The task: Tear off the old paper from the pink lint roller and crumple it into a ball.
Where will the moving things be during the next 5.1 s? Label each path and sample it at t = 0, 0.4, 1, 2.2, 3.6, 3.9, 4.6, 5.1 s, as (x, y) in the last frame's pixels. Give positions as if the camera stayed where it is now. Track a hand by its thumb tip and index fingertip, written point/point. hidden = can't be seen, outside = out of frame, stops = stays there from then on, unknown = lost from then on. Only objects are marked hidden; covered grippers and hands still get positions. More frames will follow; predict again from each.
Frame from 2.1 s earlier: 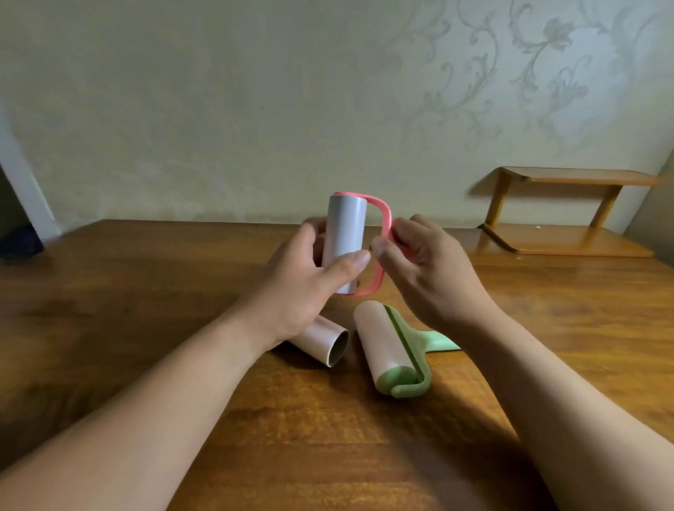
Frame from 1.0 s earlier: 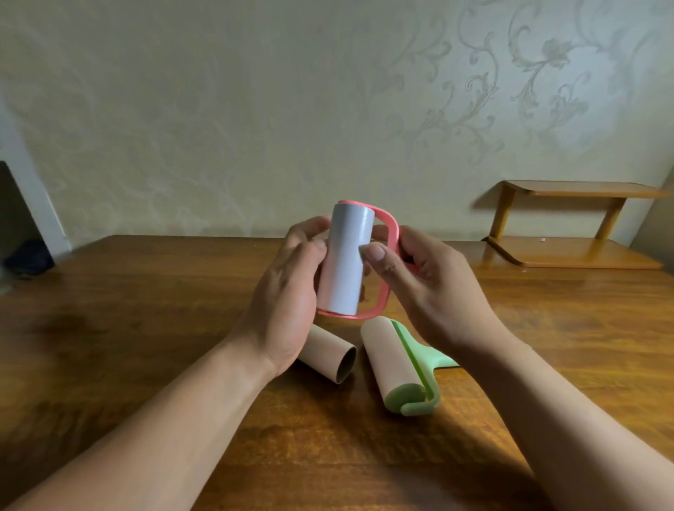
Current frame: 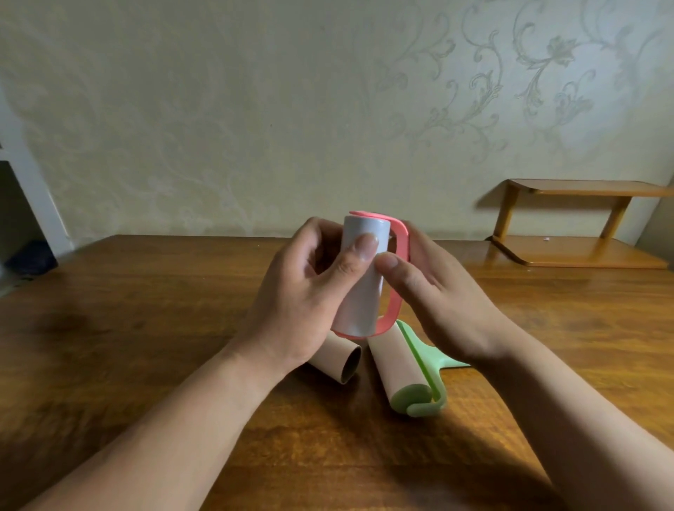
pink lint roller: (369, 274) (377, 276) (385, 271) (381, 281) (371, 274) (378, 271) stops
left hand: (364, 237)/(363, 237) (351, 236)/(349, 193) (360, 253)/(365, 226) (356, 261)/(337, 263) (365, 253)/(343, 240) (366, 245)/(356, 220) (345, 247)/(349, 231) (342, 255)/(338, 249)
right hand: (379, 254)/(363, 223) (371, 257)/(376, 204) (361, 286)/(374, 193) (372, 310)/(360, 211) (347, 290)/(375, 202) (341, 293)/(370, 202) (368, 292)/(370, 210) (372, 294)/(369, 216)

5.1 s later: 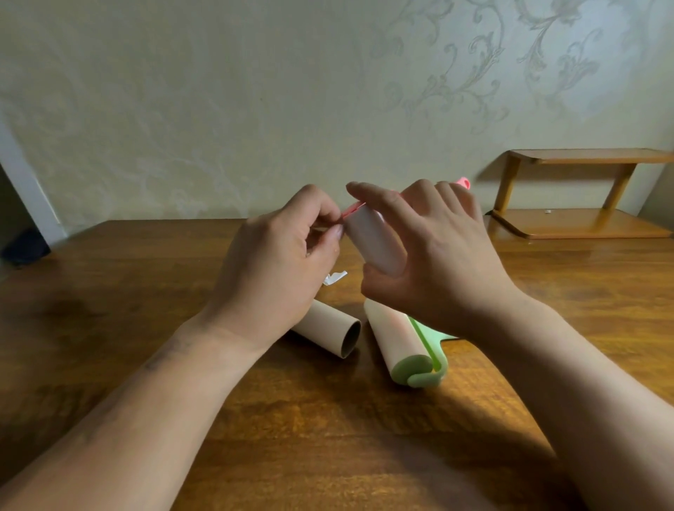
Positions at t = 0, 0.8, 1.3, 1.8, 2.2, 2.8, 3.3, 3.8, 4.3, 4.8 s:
pink lint roller: (378, 242) (374, 240) (369, 245) (371, 242) (366, 249) (354, 256) (355, 253) (366, 251) (372, 254) (375, 259)
white lint roller sheet: hidden hidden hidden (321, 216) (312, 215) (321, 208) (300, 217) (312, 229) (318, 246) (334, 268)
left hand: (337, 226)/(334, 220) (322, 211)/(320, 225) (346, 218)/(334, 228) (301, 213)/(308, 221) (355, 217)/(347, 232) (341, 202)/(328, 216) (308, 208)/(311, 227) (279, 213)/(288, 212) (335, 230)/(328, 225) (371, 241)/(347, 261)
right hand: (370, 266)/(364, 186) (367, 259)/(367, 181) (355, 262)/(361, 178) (347, 250)/(362, 173) (345, 253)/(358, 181) (329, 282)/(354, 187) (335, 264)/(359, 183) (366, 236)/(367, 189) (364, 227)/(366, 188) (371, 219)/(365, 190)

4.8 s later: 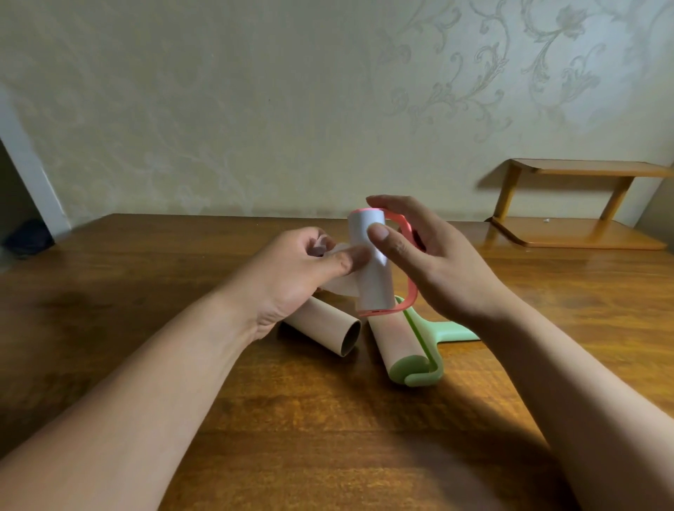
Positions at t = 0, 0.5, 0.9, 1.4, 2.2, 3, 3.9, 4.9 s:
pink lint roller: (377, 261) (381, 248) (416, 244) (429, 238) (385, 248) (430, 285) (434, 290) (435, 290)
white lint roller sheet: (337, 269) (347, 261) (359, 271) (351, 255) (349, 312) (332, 234) (325, 204) (313, 230)
left hand: (375, 244)/(350, 263) (352, 247)/(331, 263) (374, 247)/(348, 250) (339, 255)/(327, 246) (422, 258)/(377, 252) (324, 209)/(324, 224) (299, 213)/(309, 193) (321, 241)/(333, 232)
right hand: (376, 223)/(370, 194) (398, 211)/(386, 189) (429, 186)/(401, 217) (458, 184)/(438, 205) (419, 185)/(405, 238) (438, 245)/(429, 255) (413, 219)/(396, 204) (439, 271)/(446, 280)

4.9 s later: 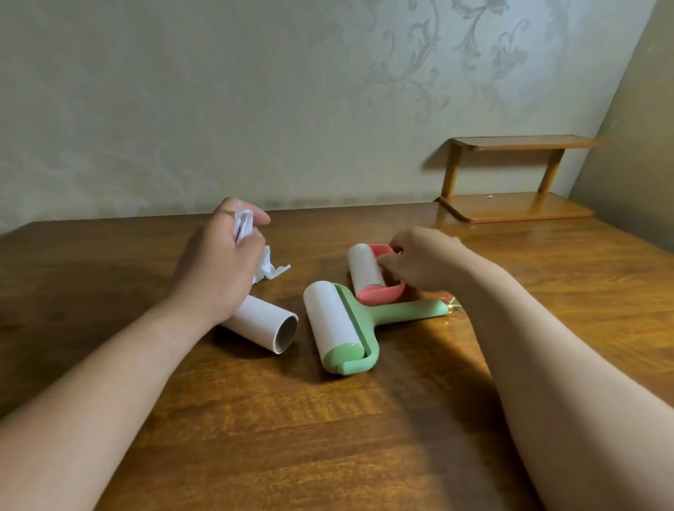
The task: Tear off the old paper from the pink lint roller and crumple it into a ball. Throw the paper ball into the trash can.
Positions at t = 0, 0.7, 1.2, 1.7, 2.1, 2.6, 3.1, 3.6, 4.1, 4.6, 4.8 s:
pink lint roller: (374, 274) (375, 204) (383, 261) (383, 261) (383, 261) (383, 261) hidden hidden hidden hidden hidden
white lint roller sheet: (243, 223) (235, 222) (250, 249) (221, 197) (217, 214) (139, 252) outside outside outside outside outside
crumpled white paper scrap: (268, 268) (268, 268) (269, 267) (243, 200) (233, 207) hidden hidden hidden hidden hidden hidden
cardboard tube roll: (258, 323) (258, 323) (258, 323) (258, 323) (252, 283) (264, 300) hidden hidden hidden hidden hidden
left hand: (253, 234)/(265, 223) (250, 229)/(259, 215) (273, 264)/(270, 243) (220, 190)/(219, 193) (221, 228)/(220, 214) (162, 233)/(156, 229) unknown
right hand: (382, 255)/(391, 263) (405, 172)/(392, 165) (382, 215)/(376, 222) (277, 233)/(285, 211) (268, 292)/(260, 268) (269, 255)/(268, 252) unknown

